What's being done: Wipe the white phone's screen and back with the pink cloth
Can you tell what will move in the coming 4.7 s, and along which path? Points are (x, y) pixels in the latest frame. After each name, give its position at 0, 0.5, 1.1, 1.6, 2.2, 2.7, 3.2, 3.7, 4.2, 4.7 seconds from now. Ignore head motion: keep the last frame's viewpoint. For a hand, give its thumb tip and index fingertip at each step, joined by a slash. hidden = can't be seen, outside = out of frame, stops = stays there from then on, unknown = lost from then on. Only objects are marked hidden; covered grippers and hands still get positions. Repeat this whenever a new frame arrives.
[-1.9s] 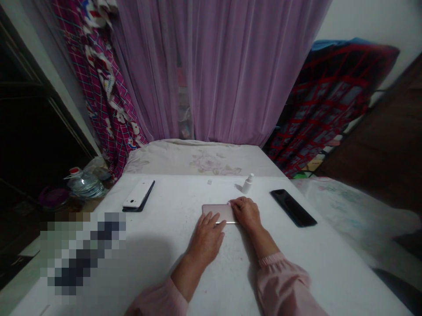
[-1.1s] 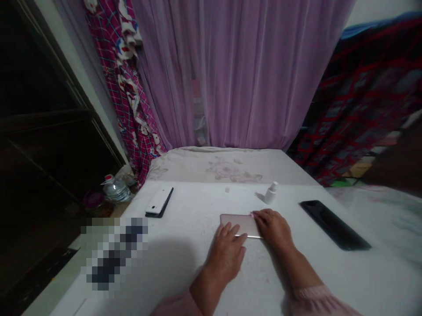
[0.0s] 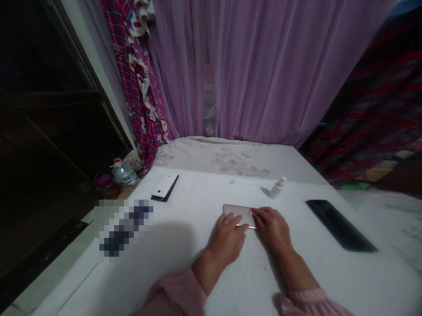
white phone with rose-gold back: (241, 217) (242, 216) (241, 216) (241, 206) (239, 200) (239, 200) (240, 199) (240, 202) stops
pink cloth: (251, 212) (248, 215) (257, 213) (259, 206) (259, 203) (246, 209) hidden hidden hidden hidden
left hand: (244, 235)/(249, 226) (244, 235)/(249, 225) (240, 230)/(245, 224) (240, 222)/(245, 214) (239, 216)/(242, 207) (239, 217)/(243, 207) (238, 217)/(242, 206) (238, 218)/(242, 209) stops
right hand: (254, 212)/(251, 210) (251, 216)/(247, 213) (260, 211)/(257, 210) (263, 204)/(259, 204) (263, 202)/(260, 201) (251, 210)/(247, 209) (246, 209)/(242, 208) (252, 212)/(248, 211) (244, 194)/(242, 194) (248, 214)/(244, 212)

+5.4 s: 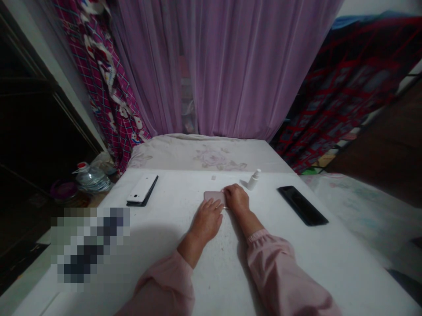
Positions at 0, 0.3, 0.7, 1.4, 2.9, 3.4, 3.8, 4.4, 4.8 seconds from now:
pink cloth: hidden hidden (230, 208) (238, 198) hidden hidden hidden (234, 204) (236, 207)
right hand: (225, 190)/(224, 191) (228, 205)/(225, 205) (234, 207)/(230, 206) (239, 197)/(237, 198) (228, 201)/(224, 199) (230, 201)/(227, 200) (238, 202)/(234, 200) (236, 205)/(233, 204) (239, 208)/(234, 206)

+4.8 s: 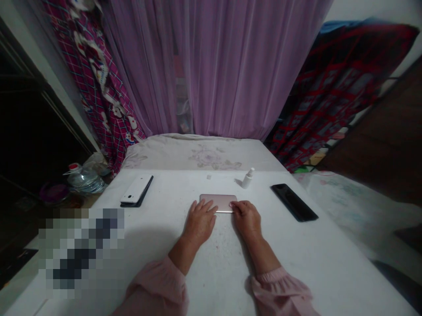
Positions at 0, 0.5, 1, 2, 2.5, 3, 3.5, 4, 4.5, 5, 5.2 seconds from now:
white phone with rose-gold back: (218, 203) (218, 203) (218, 202) (217, 202) (218, 202) (218, 203) (216, 203) (216, 206) (217, 206) (258, 200) (297, 195)
pink cloth: (231, 205) (229, 206) hidden hidden hidden (235, 193) (247, 202) stops
left hand: (213, 216)/(218, 207) (213, 216)/(217, 207) (212, 216)/(218, 207) (213, 215)/(217, 207) (213, 215)/(217, 207) (212, 214)/(217, 206) (211, 215)/(217, 207) (212, 212)/(212, 201) (206, 204)/(203, 198) (200, 200)/(198, 193) (201, 201)/(199, 193)
right hand: (233, 206)/(229, 204) (231, 207)/(227, 205) (229, 209)/(224, 206) (226, 200)/(222, 199) (227, 194)/(224, 194) (236, 193)/(233, 194) (222, 208)/(221, 198) (217, 214)/(222, 205) (232, 212)/(229, 212) (276, 205)/(272, 201) (314, 200)/(313, 198)

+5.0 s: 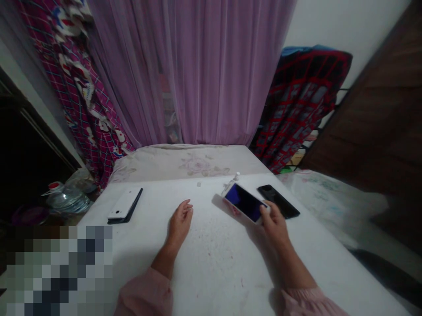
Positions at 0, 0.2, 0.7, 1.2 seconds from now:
white phone with rose-gold back: (246, 203) (280, 195) (285, 194) (274, 195)
right hand: (261, 206)/(259, 203) (294, 198)/(294, 197) (300, 194)/(300, 193) (285, 208)/(280, 200)

